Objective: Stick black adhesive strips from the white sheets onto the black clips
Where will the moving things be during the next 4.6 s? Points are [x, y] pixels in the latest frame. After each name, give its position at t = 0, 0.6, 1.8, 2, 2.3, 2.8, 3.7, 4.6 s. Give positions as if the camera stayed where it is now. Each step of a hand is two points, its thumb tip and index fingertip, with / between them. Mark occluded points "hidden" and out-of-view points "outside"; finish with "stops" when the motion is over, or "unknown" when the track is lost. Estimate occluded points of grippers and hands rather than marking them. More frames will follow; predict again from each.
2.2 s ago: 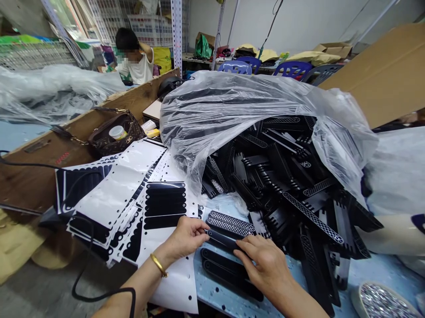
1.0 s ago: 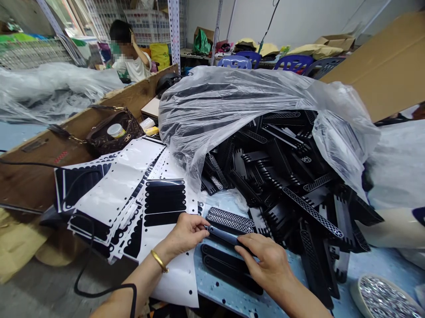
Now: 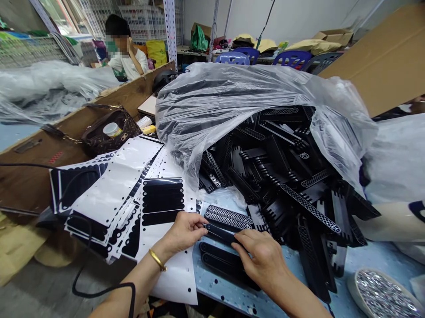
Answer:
left hand: [207, 231]/[211, 227] [209, 230]/[210, 228] [209, 223]/[209, 229] [210, 224]/[210, 229] [208, 220]/[208, 229] [208, 226]/[211, 227] [211, 229]/[211, 226] [213, 227]/[213, 226]

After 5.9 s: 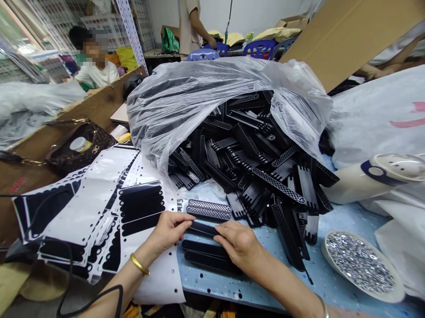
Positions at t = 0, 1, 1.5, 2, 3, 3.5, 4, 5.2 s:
glossy black adhesive strip: [205, 230] [211, 233] [215, 233] [215, 234] [216, 235] [216, 236] [214, 235] [212, 235]
thin black pick tool: [307, 273] [307, 273] [307, 273] [307, 273] [309, 274] [314, 283] hidden [238, 245]
left hand: [191, 222]/[196, 220] [207, 230]/[212, 239] [206, 230]/[212, 240] unknown
right hand: [216, 233]/[210, 232] [217, 234]/[211, 234] [228, 235]/[221, 227] [236, 241]/[234, 237] [309, 269]/[304, 271] [312, 276]/[311, 283] unknown

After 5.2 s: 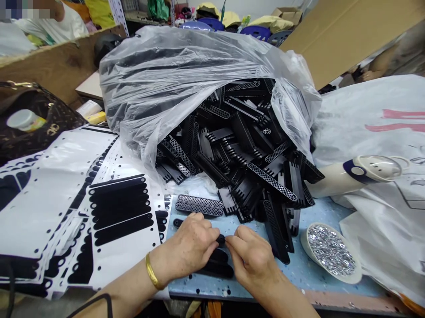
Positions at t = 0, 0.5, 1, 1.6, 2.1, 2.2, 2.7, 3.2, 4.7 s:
thin black pick tool: [230, 242] [230, 238] [260, 252] hidden hidden hidden hidden hidden hidden
left hand: [214, 241]/[212, 245] [215, 240]/[214, 246] [217, 240]/[220, 242] [214, 241]/[215, 243] [206, 240]/[219, 228] [206, 240]/[219, 228] [203, 240]/[222, 221] [204, 239]/[221, 224] [202, 237]/[211, 237]
right hand: [233, 238]/[229, 256] [226, 236]/[229, 248] [259, 250]/[251, 242] [222, 236]/[222, 243] [223, 235]/[226, 245] [224, 235]/[226, 245] [224, 234]/[227, 246] [222, 234]/[229, 246] [217, 233]/[220, 240]

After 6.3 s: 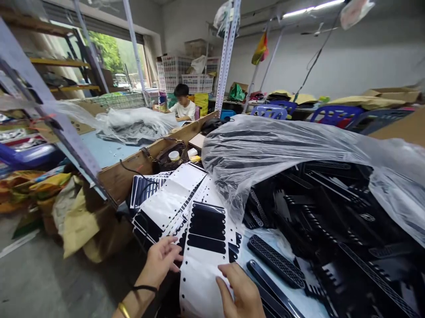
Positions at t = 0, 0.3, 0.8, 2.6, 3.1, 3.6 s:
white sheet of black adhesive strips: [205, 254] [210, 258] [213, 259] hidden hidden [212, 252]
glossy black adhesive strip: [206, 245] [211, 250] [214, 250] hidden hidden [267, 294]
left hand: [183, 245]/[179, 239] [198, 249]/[193, 255] [205, 250]/[202, 258] unknown
right hand: [219, 274]/[212, 267] [215, 271]/[209, 265] [204, 259]/[204, 251] unknown

